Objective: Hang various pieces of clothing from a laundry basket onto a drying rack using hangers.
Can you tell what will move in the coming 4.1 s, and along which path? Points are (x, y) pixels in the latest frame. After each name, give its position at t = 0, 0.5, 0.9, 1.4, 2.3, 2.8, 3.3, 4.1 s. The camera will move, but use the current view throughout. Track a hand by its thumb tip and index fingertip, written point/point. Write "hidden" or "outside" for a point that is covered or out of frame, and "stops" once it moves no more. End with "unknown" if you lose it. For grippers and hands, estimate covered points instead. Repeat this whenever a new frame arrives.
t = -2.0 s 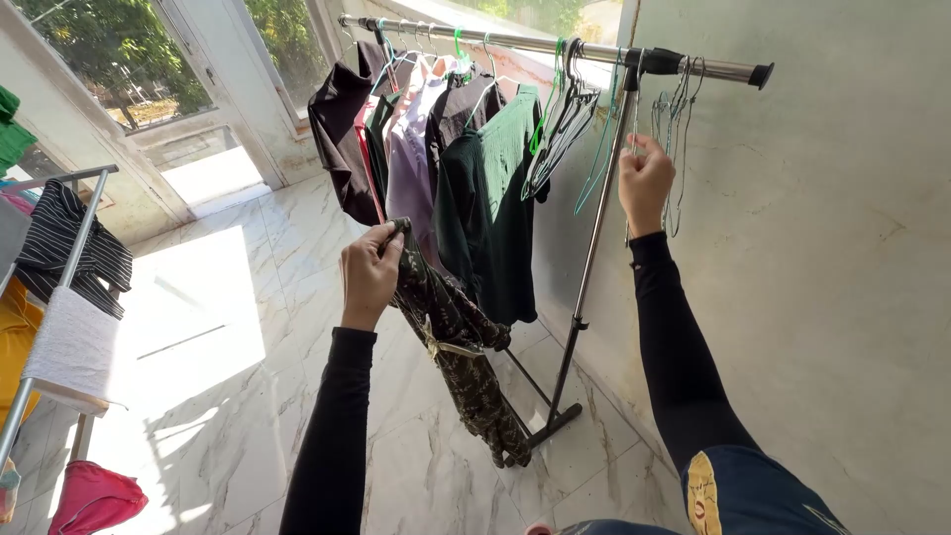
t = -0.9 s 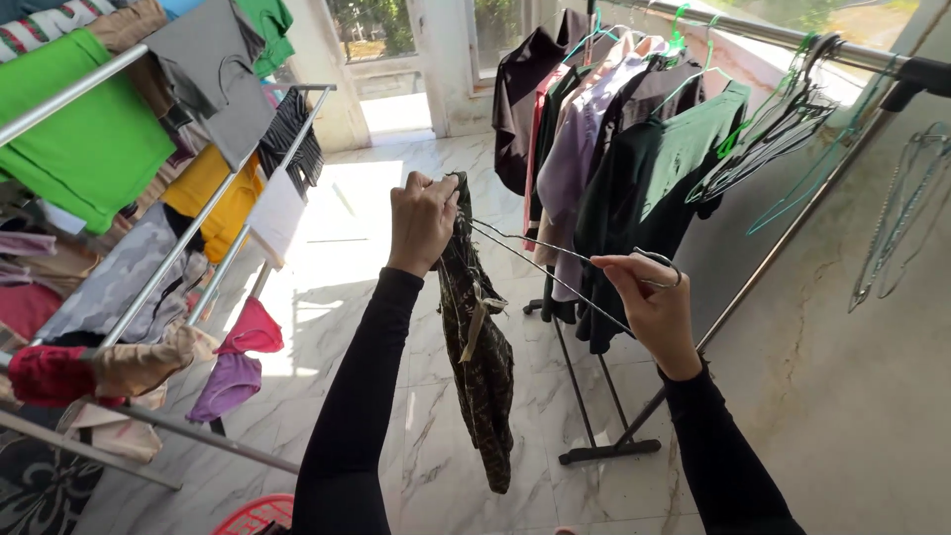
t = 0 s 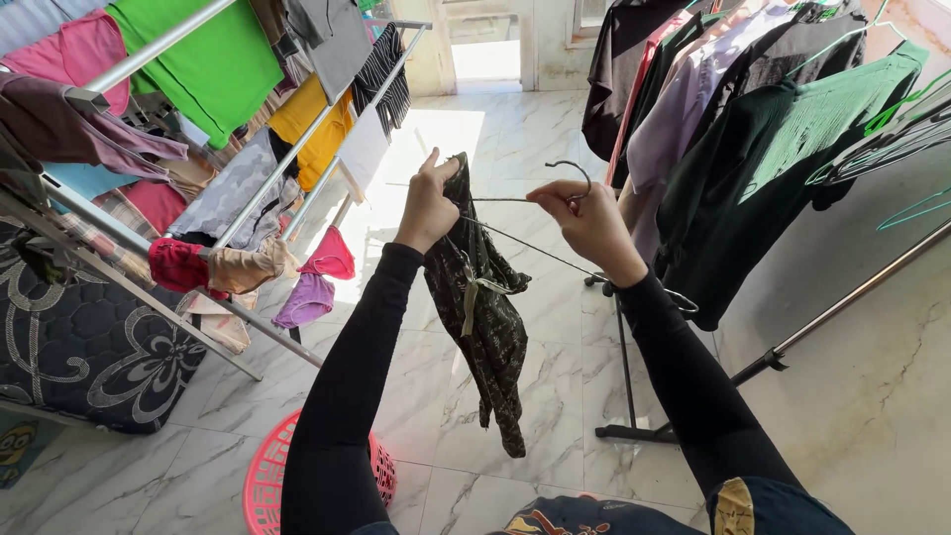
olive leaf-print dress: (478, 305) (464, 315) (439, 304) (400, 306) (386, 312) (394, 312) (427, 312) (446, 271)
silver wire hanger: (550, 233) (516, 234) (488, 193) (406, 204) (411, 220) (369, 194) (409, 196) (491, 119)
left hand: (440, 196)/(460, 160) (487, 203)/(489, 195) (433, 169)/(436, 158) (350, 185)/(346, 178) (347, 209)/(346, 195) (316, 204)/(313, 199) (366, 210)/(364, 209) (329, 211)/(294, 210)
right hand: (539, 198)/(530, 199) (517, 185)/(507, 185) (528, 250)/(517, 248) (499, 222)/(479, 220) (479, 214)/(501, 185) (500, 214)/(493, 185) (428, 188)/(430, 171) (512, 96)/(517, 102)

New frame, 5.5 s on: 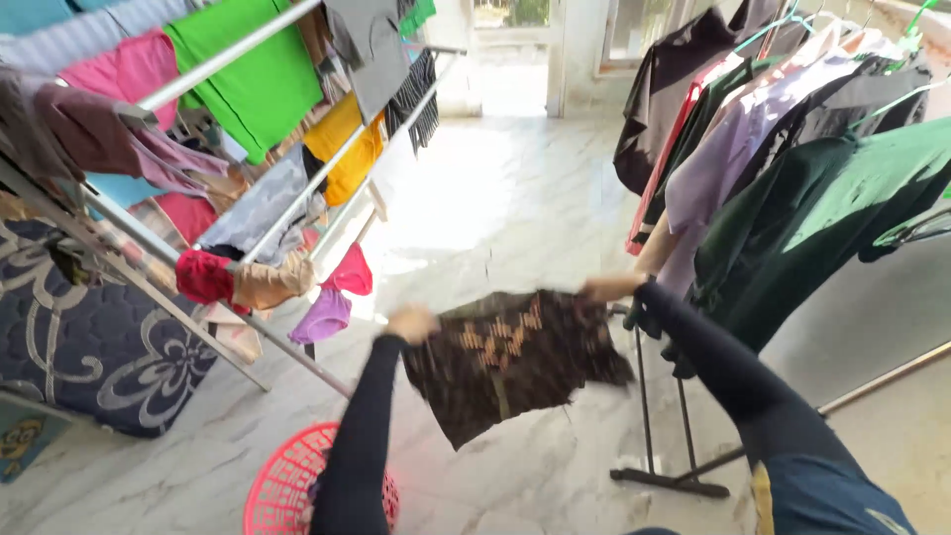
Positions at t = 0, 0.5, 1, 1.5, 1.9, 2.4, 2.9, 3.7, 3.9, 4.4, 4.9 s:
olive leaf-print dress: (508, 357) (530, 289) (566, 276) (557, 160) (561, 134) (578, 93) (583, 74) (624, 42) (646, 48) (700, 40) (704, 47)
silver wire hanger: hidden (509, 136) (565, 108) (535, 63) (559, 36) (581, 11) outside outside outside outside outside
black garment on a hanger: (661, 97) (661, 97) (661, 97) (661, 97) (661, 97) (695, 56) (686, 59) (655, 88) (645, 118) (658, 159) (669, 157)
left hand: (429, 331)/(432, 329) (451, 174)/(436, 166) (582, 159)/(553, 168) (528, 101)/(523, 110) (537, 78)/(537, 83) (555, 50)/(556, 56) (556, 37)/(556, 42) outside outside outside (691, 7)/(688, 10)
right hand: (581, 308)/(578, 308) (574, 194)/(562, 184) (549, 188)/(553, 160) (532, 153)/(542, 109) (618, 83)/(619, 75) (667, 29)/(693, 8) (665, 24)/(698, 4) (655, 63)/(674, 36) (656, 90)/(671, 62) (665, 124)/(673, 97) (675, 129)/(684, 102)

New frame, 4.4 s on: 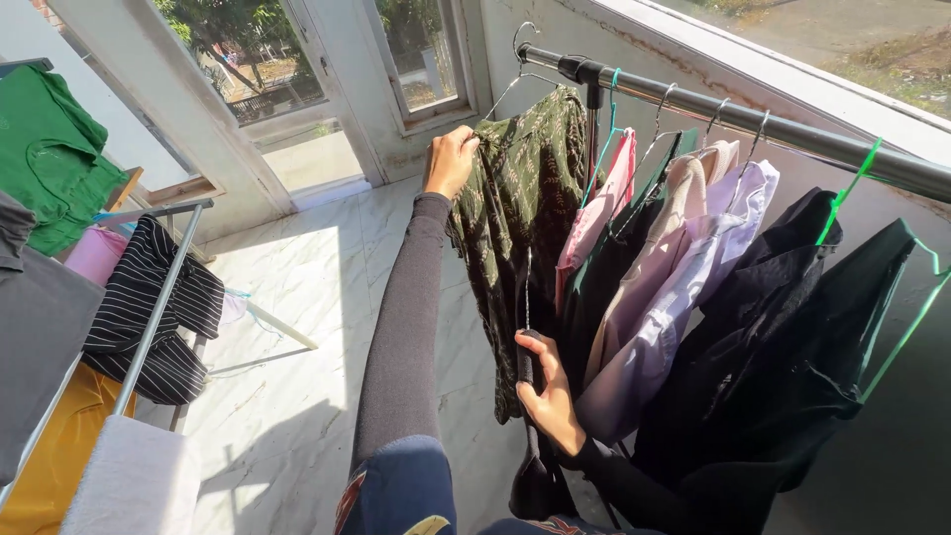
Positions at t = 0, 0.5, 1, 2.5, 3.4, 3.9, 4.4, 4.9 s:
olive leaf-print dress: (517, 215) (528, 219) (530, 273) outside stops
silver wire hanger: (520, 89) (523, 108) (537, 129) hidden hidden hidden hidden hidden
black garment on a hanger: (538, 438) (554, 437) (548, 508) outside outside outside outside outside
left hand: (474, 137)/(467, 144) (483, 154)/(481, 156) (489, 228)/(479, 216) outside outside outside outside outside
right hand: (524, 384)/(518, 337) (545, 402)/(539, 354) (539, 465)/(529, 411) outside outside outside outside outside

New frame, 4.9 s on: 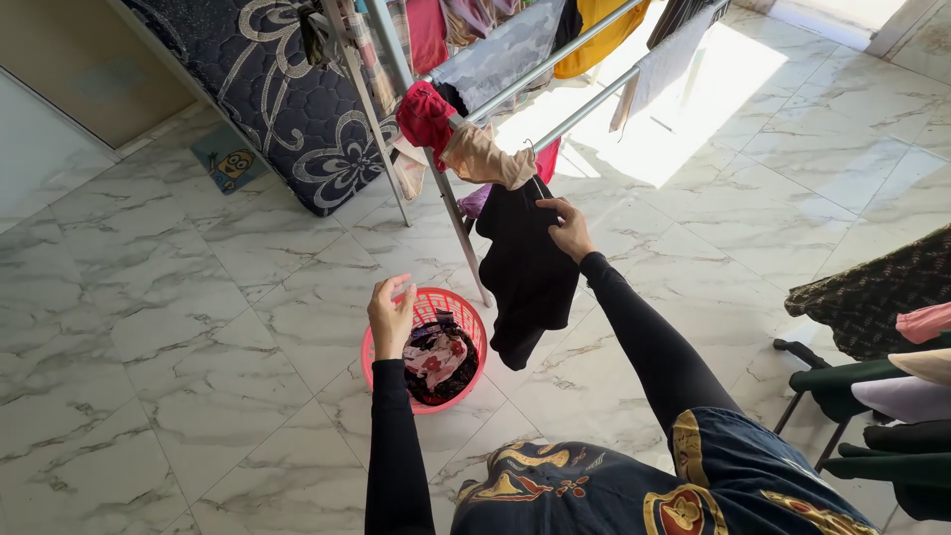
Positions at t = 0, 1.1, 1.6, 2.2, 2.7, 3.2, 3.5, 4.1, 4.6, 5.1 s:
black garment on a hanger: (526, 270) (534, 227) stops
dark green floral garment: (446, 383) (446, 383) (446, 383) (446, 383) (446, 383) (429, 375) (400, 322) (361, 284) (374, 287) (354, 311)
white cloth with red flowers: (435, 357) (435, 357) (435, 357) (435, 357) (435, 357) (417, 346) (367, 275) (291, 220) (290, 235) (337, 347)
red garment: hidden hidden hidden hidden hidden (445, 370) (408, 294) (359, 250) (395, 260) (320, 450)
left hand: (412, 286)/(407, 277) (379, 369)/(351, 357) (383, 355)/(361, 346) (393, 353)/(378, 344) (393, 353)/(378, 345) (393, 327)/(368, 315) (402, 304)/(340, 259) (343, 230)/(286, 207) (336, 236)/(293, 225) (347, 260)/(298, 255)
right hand: (555, 229)/(536, 204) (455, 357)/(459, 333) (434, 360)/(442, 340) (448, 338)/(469, 324) (447, 346)/(460, 324) (425, 328)/(432, 315) (386, 257)/(400, 236) (312, 216)/(307, 173) (333, 229)/(339, 200) (337, 222)/(354, 212)

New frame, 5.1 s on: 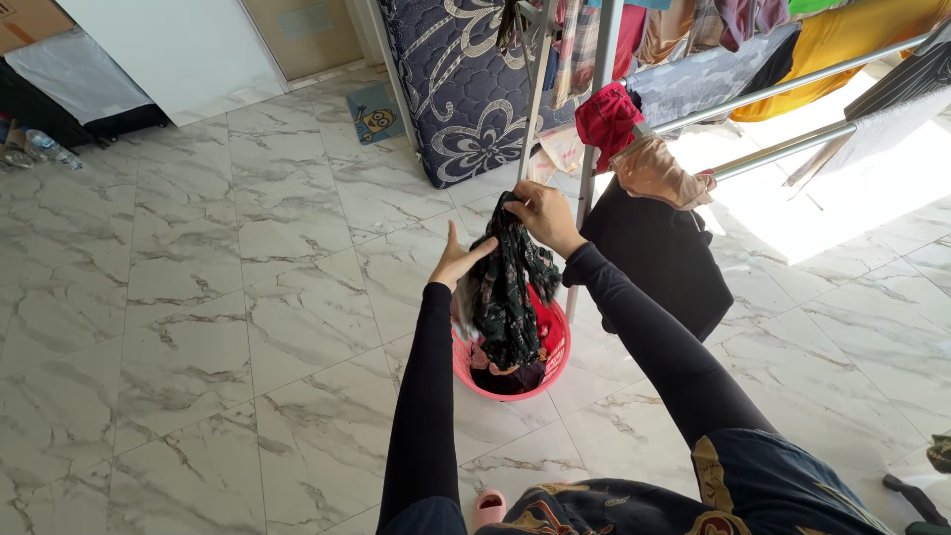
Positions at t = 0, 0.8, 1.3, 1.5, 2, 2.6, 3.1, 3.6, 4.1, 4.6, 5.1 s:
dark green floral garment: (508, 282) (503, 207) (461, 269) (467, 251) (463, 227) (486, 299) (468, 242) (419, 233) (434, 243) (418, 290) (432, 248)
white cloth with red flowers: (465, 309) (450, 366) (450, 366) (450, 366) (450, 366) (450, 366) (450, 366) (450, 366) (450, 366) hidden hidden
left hand: (491, 240)/(444, 224) (482, 237)/(466, 219) (468, 171)/(456, 143) (445, 155)/(433, 128) (355, 129)/(342, 162) (432, 240)/(426, 251) (439, 245)/(436, 230) (414, 222)/(383, 205) (343, 208)/(359, 214) (385, 153)/(408, 163) (427, 197)/(399, 158)
right hand: (506, 206)/(522, 202) (545, 68)/(552, 74) (492, 208)/(512, 211) (510, 206)/(528, 204) (585, 118)/(598, 122) (542, 217)/(543, 218) (528, 215)/(521, 210) (475, 40)/(462, 40) (554, 49)/(545, 58) (427, 239)/(399, 194) (490, 86)/(477, 95)

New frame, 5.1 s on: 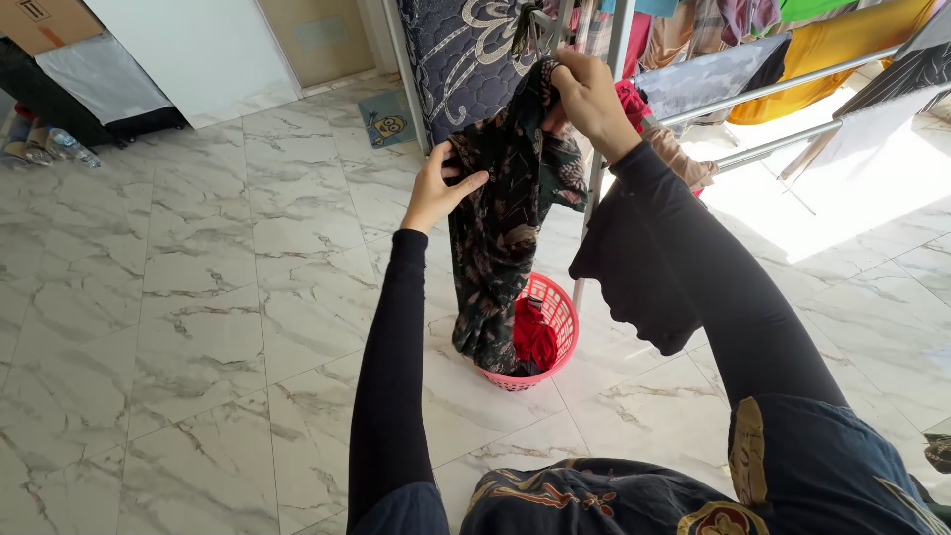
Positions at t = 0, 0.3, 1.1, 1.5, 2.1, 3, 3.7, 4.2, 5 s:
dark green floral garment: (502, 215) (512, 245) (499, 262) (504, 258) (497, 248) (510, 266) (516, 275) (518, 275) (509, 259)
left hand: (484, 177)/(454, 143) (503, 171)/(480, 116) (432, 147)/(436, 140) (430, 203)/(456, 198) (457, 243)/(457, 232) (442, 198)/(449, 181) (525, 166)/(533, 183) (524, 155)/(543, 161) (485, 154)/(509, 155)
right hand: (557, 69)/(542, 78) (526, 126)/(518, 108) (547, 225)/(539, 214) (553, 184)/(556, 173) (561, 219)/(548, 209) (568, 175)/(554, 166) (553, 156)/(541, 150) (517, 255)/(512, 240) (599, 139)/(600, 137)

